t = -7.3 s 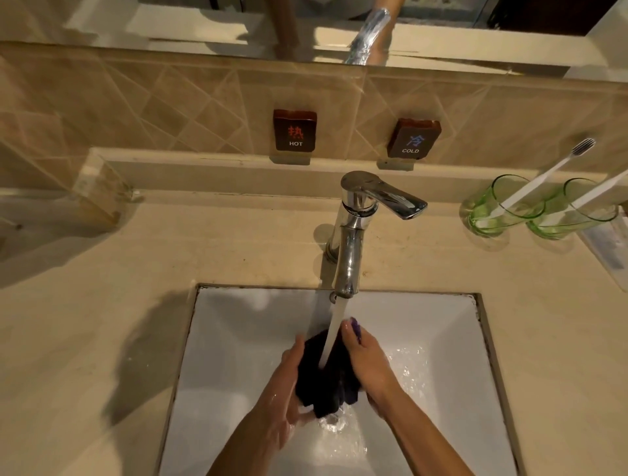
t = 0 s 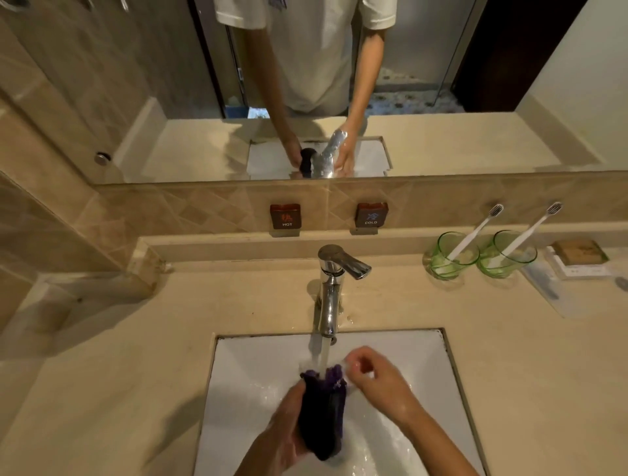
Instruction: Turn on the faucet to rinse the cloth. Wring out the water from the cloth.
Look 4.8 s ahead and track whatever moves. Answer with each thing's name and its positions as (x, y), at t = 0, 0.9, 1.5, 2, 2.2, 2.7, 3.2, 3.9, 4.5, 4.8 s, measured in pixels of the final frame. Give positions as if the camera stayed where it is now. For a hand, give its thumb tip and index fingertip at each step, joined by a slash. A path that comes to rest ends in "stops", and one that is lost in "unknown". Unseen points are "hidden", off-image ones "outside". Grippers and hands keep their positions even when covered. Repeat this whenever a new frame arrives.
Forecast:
purple cloth: hidden (320, 396) (326, 406) (310, 433) outside outside (407, 467) (427, 437) outside outside

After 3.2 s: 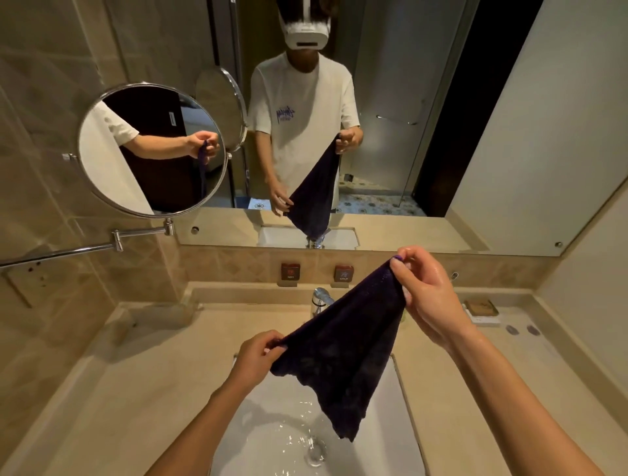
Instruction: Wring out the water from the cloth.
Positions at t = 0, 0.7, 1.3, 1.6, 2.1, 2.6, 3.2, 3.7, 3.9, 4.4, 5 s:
purple cloth: (348, 345) (358, 342) (344, 326) (352, 307) (349, 304) (352, 301) (350, 300) (336, 286) (335, 287) (351, 266) (356, 315)
left hand: (281, 348)/(287, 348) (270, 297)/(282, 296) (303, 265)/(285, 265) (303, 246)/(273, 248) (308, 223)/(323, 223) (357, 207)/(352, 232) (331, 180)/(324, 179) (358, 304)/(354, 296) (341, 322)/(345, 316) (330, 347)/(332, 334) (322, 283)/(324, 283)
right hand: (391, 261)/(389, 265) (449, 288)/(444, 290) (413, 270)/(424, 281) (408, 250)/(445, 263) (387, 225)/(375, 220) (356, 219)/(380, 236) (333, 215)/(333, 197) (322, 198)/(330, 219) (327, 194)/(337, 217) (364, 162)/(373, 180) (372, 246)/(368, 244)

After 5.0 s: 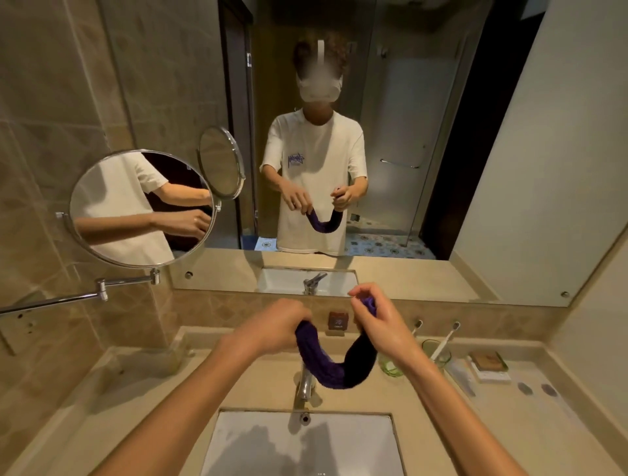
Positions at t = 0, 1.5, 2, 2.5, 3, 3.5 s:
purple cloth: (336, 375) (324, 368) (319, 366) (314, 363) (296, 379) (292, 391)
left hand: (302, 337)/(305, 337) (339, 383)/(347, 387) unknown
right hand: (352, 301)/(348, 298) (324, 310)/(323, 325) unknown

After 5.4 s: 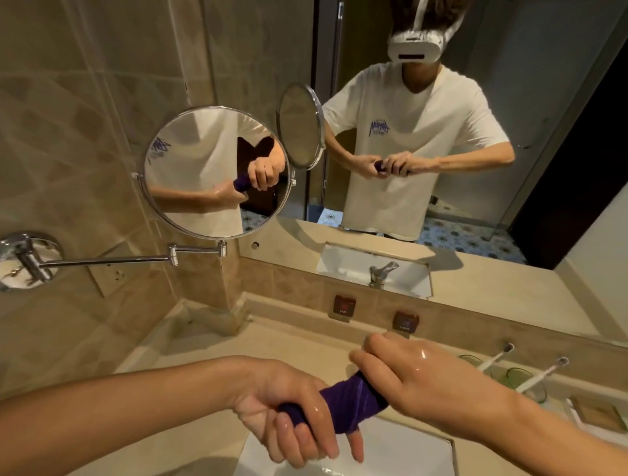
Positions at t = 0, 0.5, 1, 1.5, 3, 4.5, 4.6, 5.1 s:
purple cloth: (345, 402) (345, 411) (347, 359) (344, 349) (345, 399) (361, 384) (377, 379) (352, 367)
left hand: (281, 450)/(302, 459) (326, 387)/(350, 360) (355, 337)/(362, 322) (354, 314)/(347, 319) (351, 389)/(351, 362) (332, 278)/(353, 286) (317, 267)/(335, 282) (277, 235)/(290, 251)
right hand: (372, 386)/(360, 368) (333, 451)/(345, 431) (324, 403)/(349, 392) (322, 390)/(345, 378) (362, 391)/(361, 355) (427, 310)/(435, 324) (436, 307)/(451, 323) (475, 347)/(480, 331)

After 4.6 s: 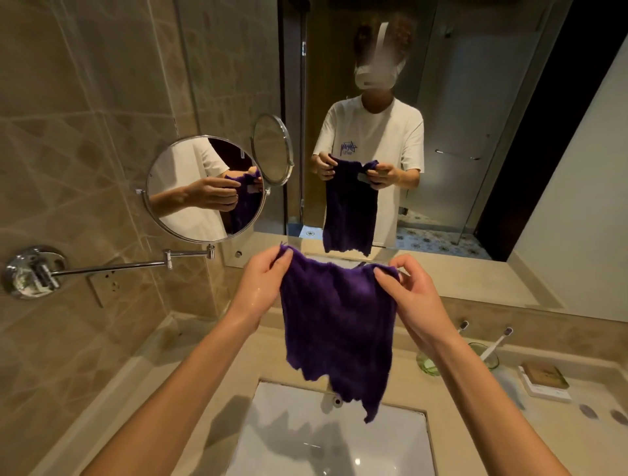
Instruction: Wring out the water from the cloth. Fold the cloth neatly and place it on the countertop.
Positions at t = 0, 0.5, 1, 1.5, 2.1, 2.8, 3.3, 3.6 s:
purple cloth: (339, 329) (319, 321) (329, 321) (403, 366) outside (622, 468) outside outside
left hand: (288, 251)/(303, 261) (256, 228)/(266, 238) (248, 234)/(254, 238) (315, 257)/(321, 258) (459, 341)/(469, 353) (493, 424)/(500, 437) outside outside
right hand: (376, 270)/(386, 279) (405, 295)/(410, 286) (435, 283)/(430, 290) (563, 329)/(565, 345) outside outside outside outside

